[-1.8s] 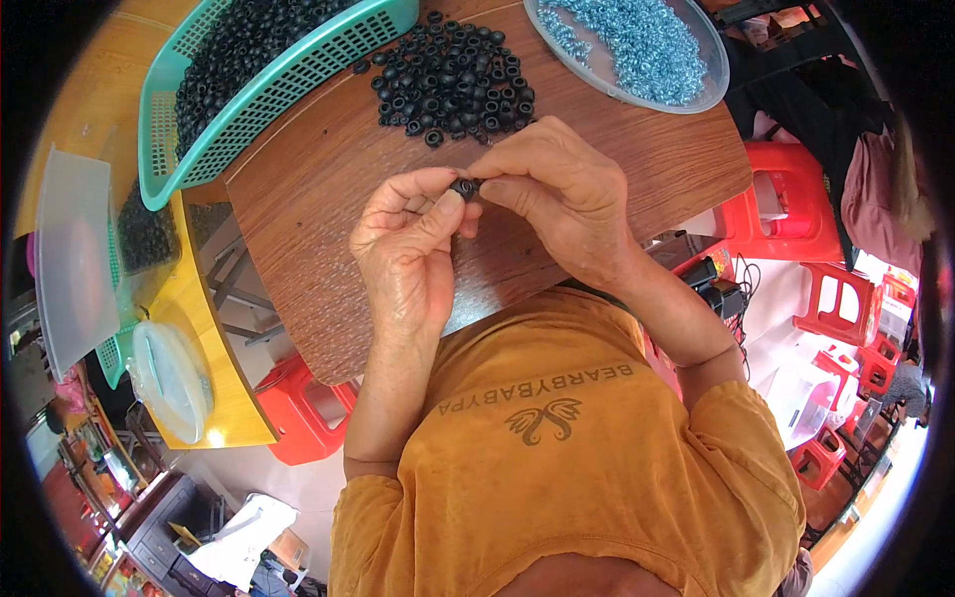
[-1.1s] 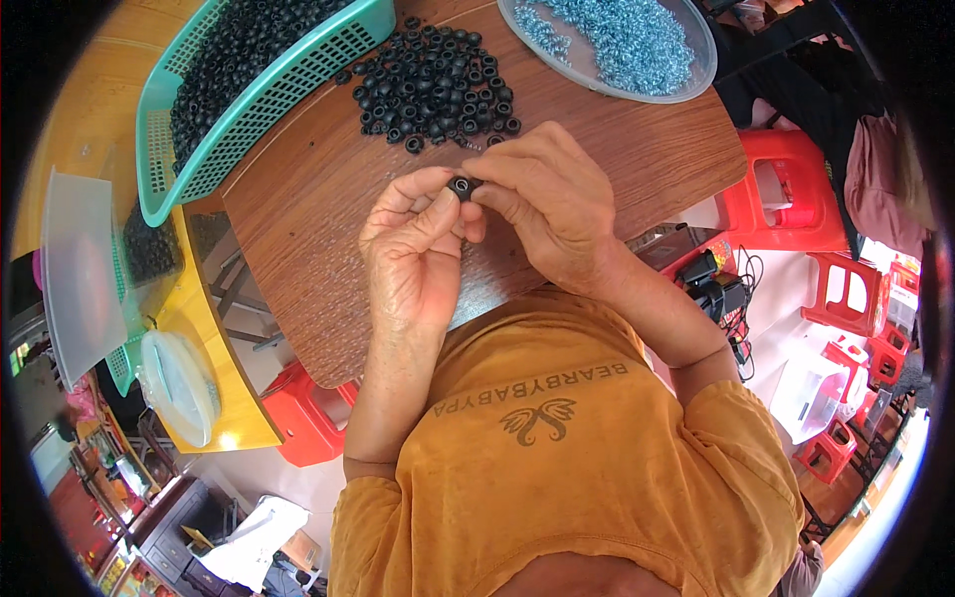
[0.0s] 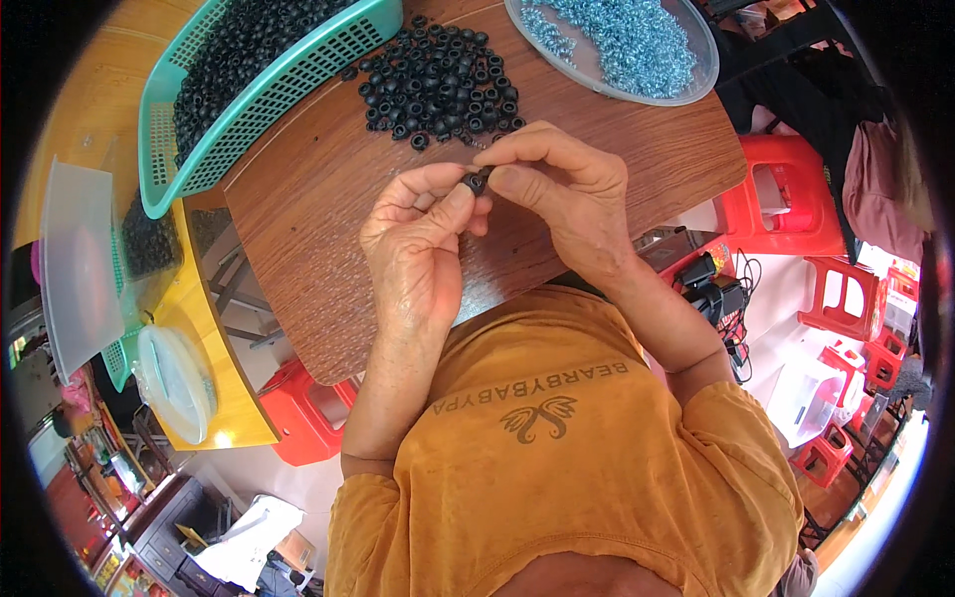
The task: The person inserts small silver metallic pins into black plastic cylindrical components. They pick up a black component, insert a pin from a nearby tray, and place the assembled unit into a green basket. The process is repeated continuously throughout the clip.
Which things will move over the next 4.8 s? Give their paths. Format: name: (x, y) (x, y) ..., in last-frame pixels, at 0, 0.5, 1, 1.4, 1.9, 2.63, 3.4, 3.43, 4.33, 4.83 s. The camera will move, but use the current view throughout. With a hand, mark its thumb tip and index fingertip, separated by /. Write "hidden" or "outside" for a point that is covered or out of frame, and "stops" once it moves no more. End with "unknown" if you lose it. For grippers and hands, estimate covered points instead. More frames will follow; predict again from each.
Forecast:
black plastic cylindrical shell: (473, 184) (479, 184) (477, 185) (486, 190) (488, 192) outside hidden hidden hidden hidden
left hand: (460, 191)/(451, 171) (473, 193)/(455, 175) (468, 192)/(451, 175) (470, 198)/(451, 181) (483, 200)/(461, 183) (416, 158)/(418, 144) (430, 158)/(428, 147) (433, 159)/(431, 151) (439, 201)/(447, 193) (449, 205)/(442, 189)
right hand: (498, 181)/(487, 162) (496, 186)/(497, 171) (495, 201)/(498, 170) (499, 200)/(501, 169) (503, 206)/(500, 181) outside outside (553, 15)/outside (614, 54)/(611, 39) (585, 37)/(568, 30)

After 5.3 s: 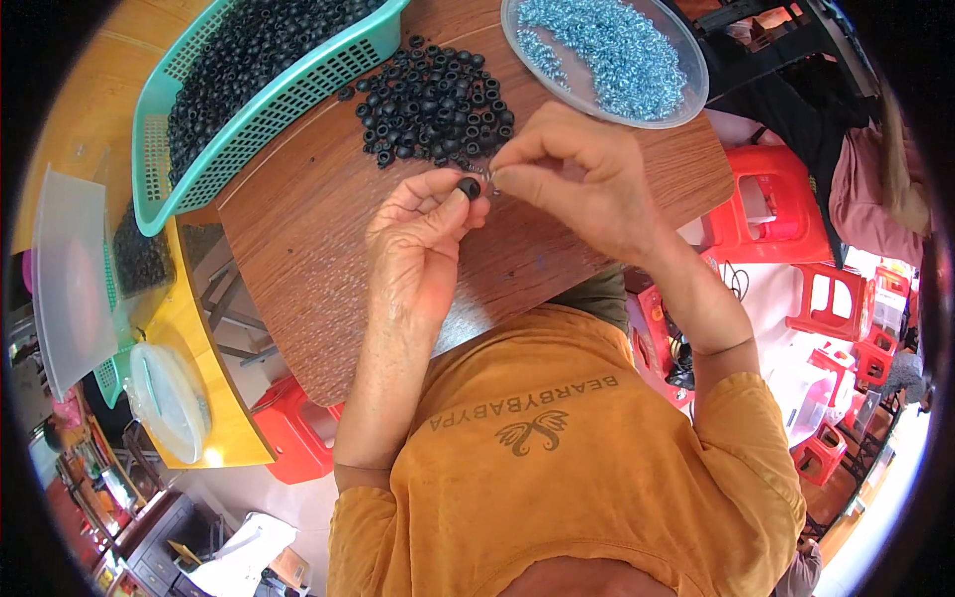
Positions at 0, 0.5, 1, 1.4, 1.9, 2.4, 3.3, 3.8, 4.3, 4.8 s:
black plastic cylindrical shell: (469, 188) (470, 197) (476, 234) (427, 227) (417, 222) (434, 212) (451, 209) (457, 206) (456, 206) (472, 203)
small silver spring pin: (489, 182) (476, 194) (479, 233) (429, 225) (419, 220) (438, 210) hidden hidden hidden hidden
left hand: (455, 198)/(448, 176) (460, 207)/(450, 189) (469, 239)/(464, 217) (420, 235)/(413, 215) (410, 232)/(403, 212) (426, 220)/(419, 199) (445, 219)/(434, 196) (445, 215)/(438, 197) (442, 214)/(437, 195) (455, 210)/(450, 193)
right hand: (508, 177)/(512, 169) (495, 200)/(496, 189) (490, 214)/(496, 208) (450, 184)/(454, 174) (446, 200)/(444, 188) (457, 210)/(454, 197) (471, 211)/(467, 196) (476, 200)/(471, 189) (479, 206)/(471, 191) (488, 211)/(480, 187)

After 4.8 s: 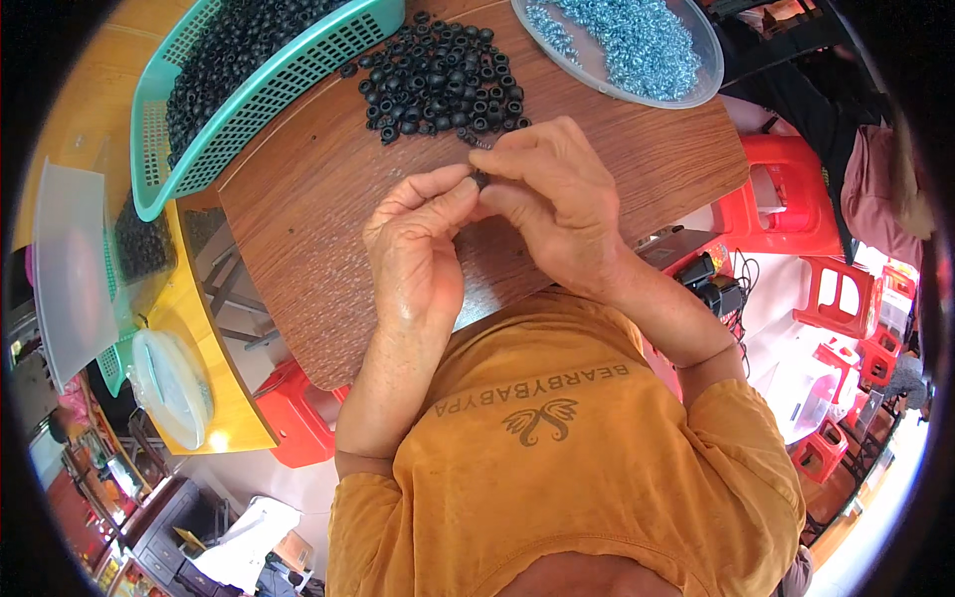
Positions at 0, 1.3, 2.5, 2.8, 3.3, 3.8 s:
black plastic cylindrical shell: (479, 179) outside hidden hidden hidden hidden
black plastic cylindrical shell: hidden hidden (436, 158) (445, 169) (453, 172) (460, 176)
left hand: (461, 186)/(457, 170) (418, 176)/(406, 150) (416, 155)/(420, 144) (430, 165)/(427, 157) (450, 178)/(435, 159) (458, 187)/(442, 166)
right hand: (496, 188)/(488, 163) (587, 8)/outside (465, 156)/(457, 142) (469, 180)/(465, 160) (475, 182)/(481, 160) (479, 190)/(489, 169)

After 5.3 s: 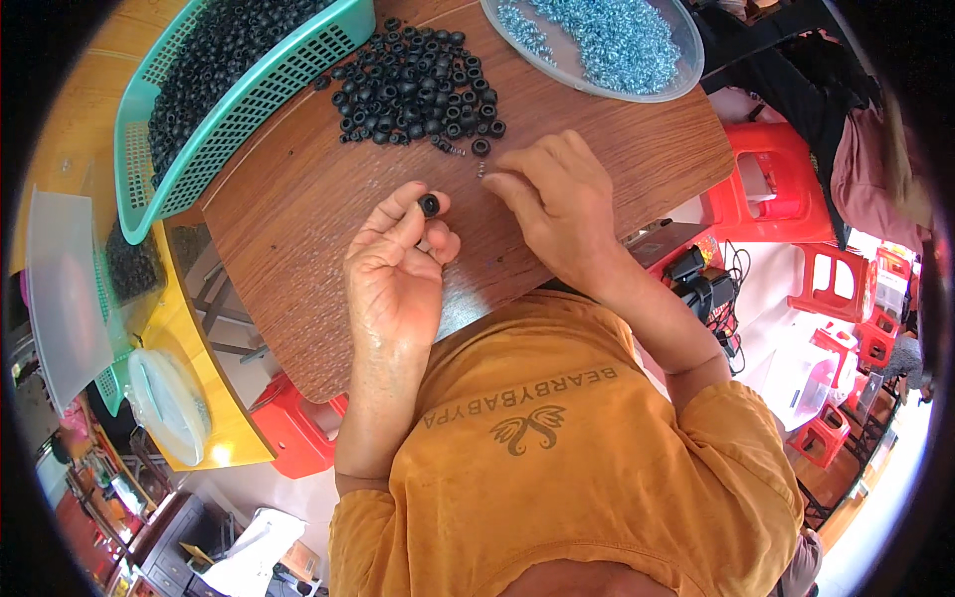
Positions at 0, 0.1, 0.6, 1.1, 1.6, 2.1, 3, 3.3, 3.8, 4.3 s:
black plastic cylindrical shell: (428, 204) (430, 207) (449, 203) (440, 189) (431, 174) (431, 179) (459, 198) (458, 194) (471, 190) hidden
small silver spring pin: (482, 169) (482, 169) (463, 199) (448, 185) (432, 171) (434, 180) hidden hidden hidden hidden
left hand: (410, 212)/(413, 189) (412, 213)/(414, 191) (431, 206)/(429, 189) (445, 208)/(439, 191) (415, 185)/(414, 166) (415, 195)/(411, 171) (456, 208)/(444, 188) (453, 203)/(444, 187) (454, 197)/(446, 185) (471, 205)/(460, 195)
right hand: (500, 190)/(507, 179) (491, 180)/(502, 170) (479, 205)/(491, 200) (472, 188)/(491, 194) (454, 214)/(450, 199) (470, 215)/(476, 197) (494, 205)/(488, 198) (496, 197)/(482, 187) (485, 209)/(488, 174) (487, 213)/(499, 195)

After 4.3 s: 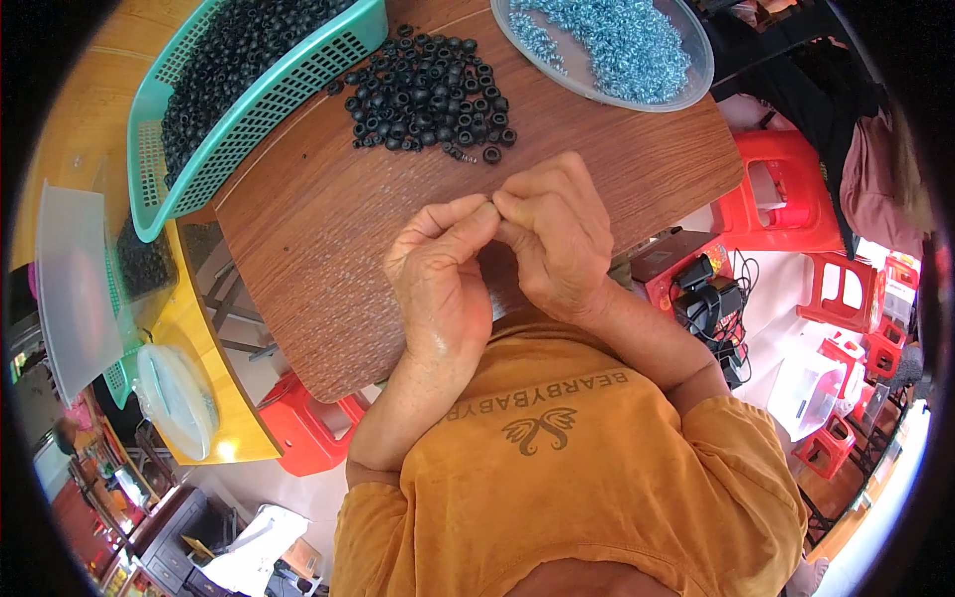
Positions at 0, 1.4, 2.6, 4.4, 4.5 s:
black plastic cylindrical shell: hidden hidden (464, 193) (462, 217) (462, 217)
left hand: (480, 211)/(469, 201) (505, 172)/(509, 166) (453, 195)/(448, 178) (457, 225)/(445, 209) (457, 227)/(446, 211)

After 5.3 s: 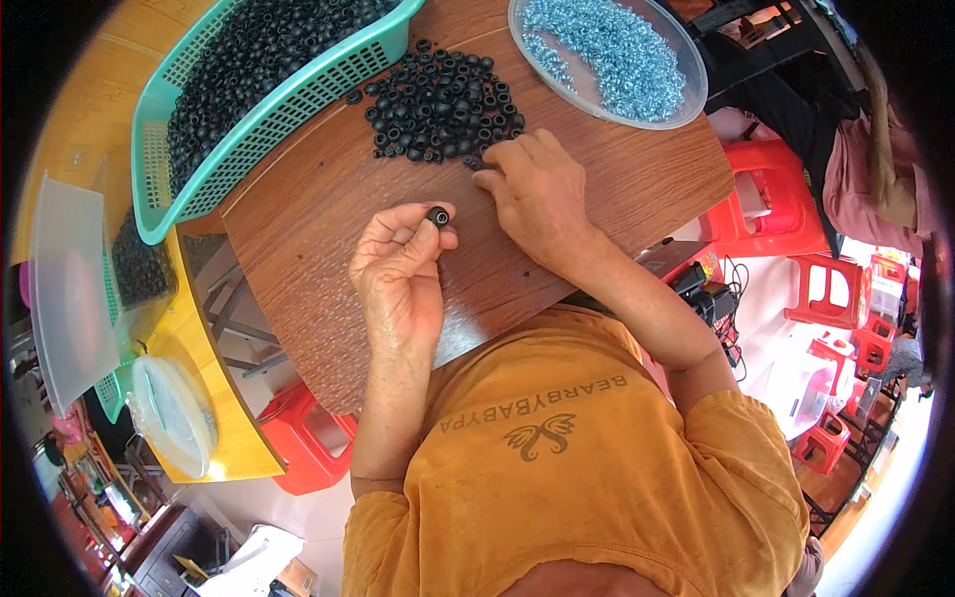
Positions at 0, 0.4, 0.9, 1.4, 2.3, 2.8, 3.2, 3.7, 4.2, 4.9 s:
black plastic cylindrical shell: (437, 218) (436, 217) (440, 217) (473, 205) (489, 208) (495, 209) (507, 208) (529, 224) (531, 242) (534, 291)
small silver spring pin: (442, 218) (440, 218) (443, 219) (476, 205) hidden hidden hidden hidden hidden hidden
small black plastic plunger: (473, 163) (486, 180) (491, 185) (497, 192) (501, 206) hidden hidden hidden hidden hidden
left hand: (426, 223)/(417, 211) (423, 223)/(416, 212) (428, 223)/(421, 212) (461, 213)/(455, 191) (476, 215)/(470, 199) (482, 218)/(474, 209) (488, 217)/(476, 206) (508, 230)/(491, 219) (517, 248)/(495, 240) (510, 286)/(493, 269)
right hand: (482, 177)/(492, 164) (492, 191)/(503, 184) (498, 202)/(493, 196) (502, 202)/(500, 183) (511, 213)/(510, 194) (523, 205)/(523, 196) (531, 219)/(535, 196) (538, 231)/(558, 211) (540, 251)/(562, 229) (554, 305)/(568, 298)

